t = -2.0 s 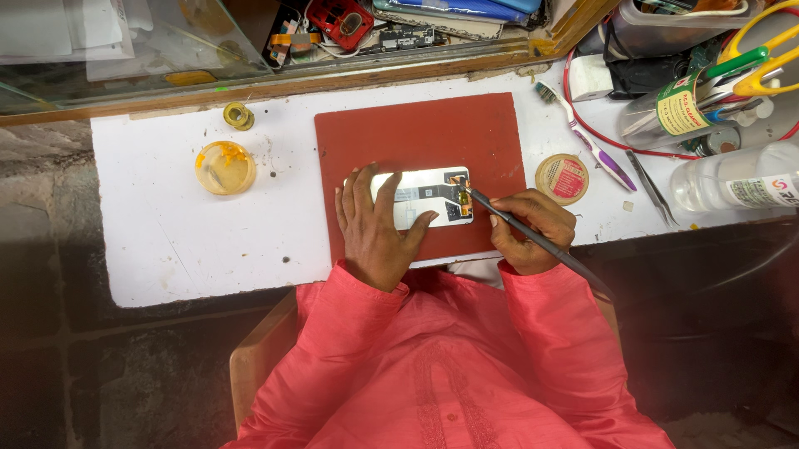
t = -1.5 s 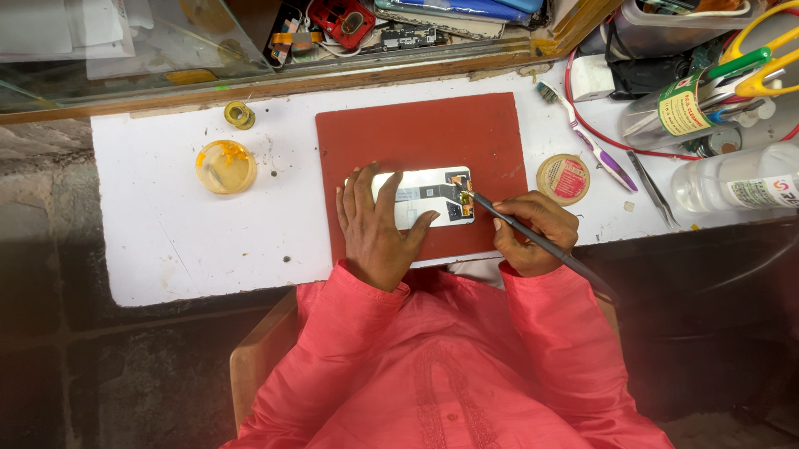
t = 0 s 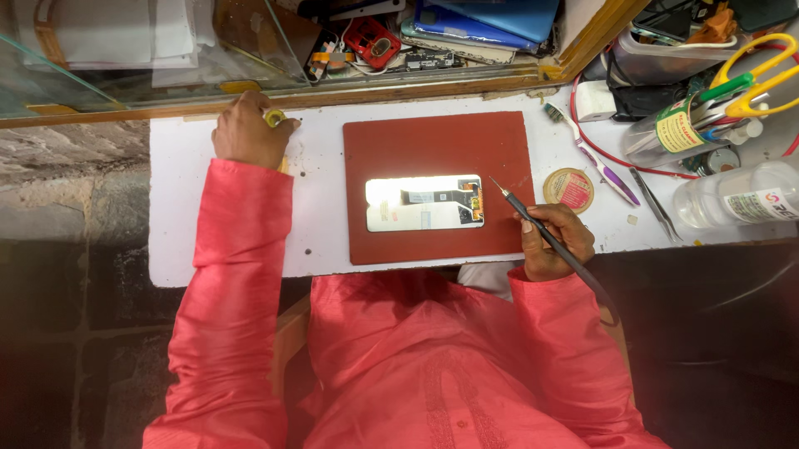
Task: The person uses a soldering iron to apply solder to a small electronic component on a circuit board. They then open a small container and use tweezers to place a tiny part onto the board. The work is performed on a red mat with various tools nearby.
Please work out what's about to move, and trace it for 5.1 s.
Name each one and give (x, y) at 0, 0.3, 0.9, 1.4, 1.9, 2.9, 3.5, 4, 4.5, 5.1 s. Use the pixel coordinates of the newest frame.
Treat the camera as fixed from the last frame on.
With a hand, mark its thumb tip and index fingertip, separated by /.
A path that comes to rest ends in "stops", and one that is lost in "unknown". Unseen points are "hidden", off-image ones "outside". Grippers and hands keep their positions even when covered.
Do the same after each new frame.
black soldering iron: (544, 232) (549, 228) (546, 217) (536, 215) (545, 211) (562, 255) (545, 304) (567, 266) (548, 239) (546, 238)
small yellow solder wire spool: (273, 118) (274, 113) (435, 205) (444, 208) (443, 207) (447, 204) (447, 201) (452, 202) (457, 209) (461, 213)
left hand: (299, 118)/(270, 103) (289, 108)/(273, 93) (451, 207)/(444, 191) (460, 210)/(451, 192) (461, 208)/(452, 192) (463, 206)/(456, 190) (464, 204)/(457, 188) (467, 203)/(460, 188) (470, 211)/(464, 195) (476, 213)/(468, 198)
right hand: (525, 217)/(534, 206) (535, 212)/(540, 202) (558, 209)/(545, 204) (545, 210)/(535, 209) (547, 205)/(544, 199) (567, 243)/(555, 249) (530, 288)/(539, 277) (576, 266)/(570, 256) (558, 230)/(542, 226) (556, 230)/(543, 226)

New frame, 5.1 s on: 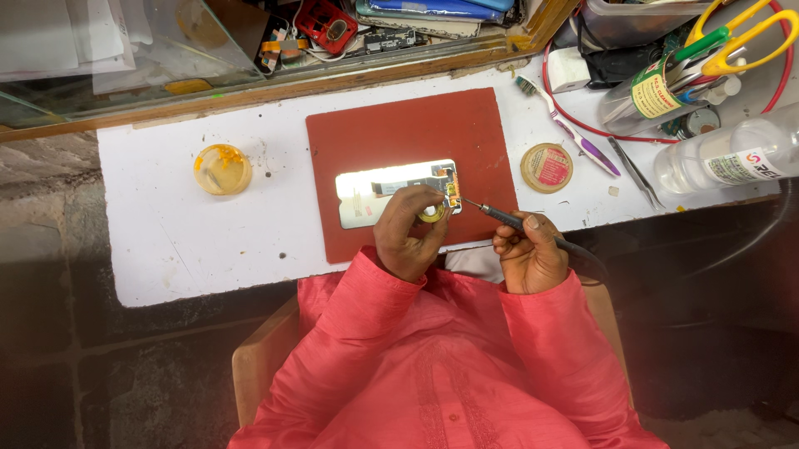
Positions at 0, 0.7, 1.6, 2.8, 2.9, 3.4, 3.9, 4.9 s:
small yellow solder wire spool: (431, 212) (430, 212) (429, 212) (419, 211) (417, 212) (411, 218) stops
left hand: (448, 209)/(438, 195) (447, 209)/(437, 195) (446, 210)/(435, 195) (437, 209)/(423, 194) (433, 211)/(420, 194) (427, 215)/(414, 200) stops
right hand: (534, 216)/(520, 213) (532, 215)/(519, 212) (530, 215)/(518, 211) (530, 218)/(529, 207) (514, 210)/(523, 196) (488, 212)/(497, 202) stops

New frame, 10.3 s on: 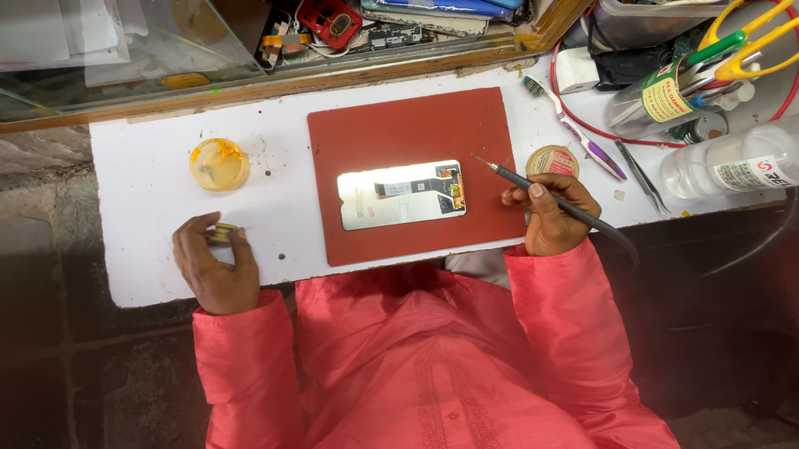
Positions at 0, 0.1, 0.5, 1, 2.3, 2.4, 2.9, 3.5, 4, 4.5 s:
black soldering iron: (547, 196) (541, 196) (524, 211) (525, 222) (512, 230) stops
small yellow solder wire spool: (221, 233) (214, 231) (193, 212) stops
left hand: (237, 235)/(218, 220) (229, 228)/(212, 214) (203, 225)/(173, 210) (374, 222)/(332, 169) (368, 225)/(337, 168) stops
right hand: (534, 184)/(535, 180) (526, 184)/(530, 176) (509, 194)/(513, 188) (500, 208)/(509, 199) (493, 218)/(500, 209) stops

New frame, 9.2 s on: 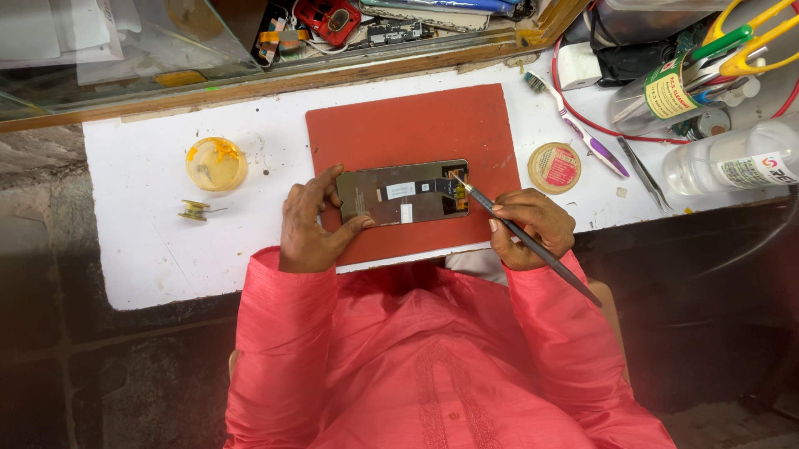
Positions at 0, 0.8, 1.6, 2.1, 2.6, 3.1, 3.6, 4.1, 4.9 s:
black soldering iron: (514, 228) (517, 231) (513, 226) (513, 226) (516, 229) (534, 213) (560, 127) (559, 122) (551, 139)
right hand: (494, 214)/(501, 207) (496, 218)/(503, 211) (492, 212)/(499, 203) (493, 211)/(500, 204) (497, 216)/(502, 209) (516, 199)/(527, 191) (588, 135)/(568, 118) (553, 126)/(518, 126) (566, 149)/(567, 138)

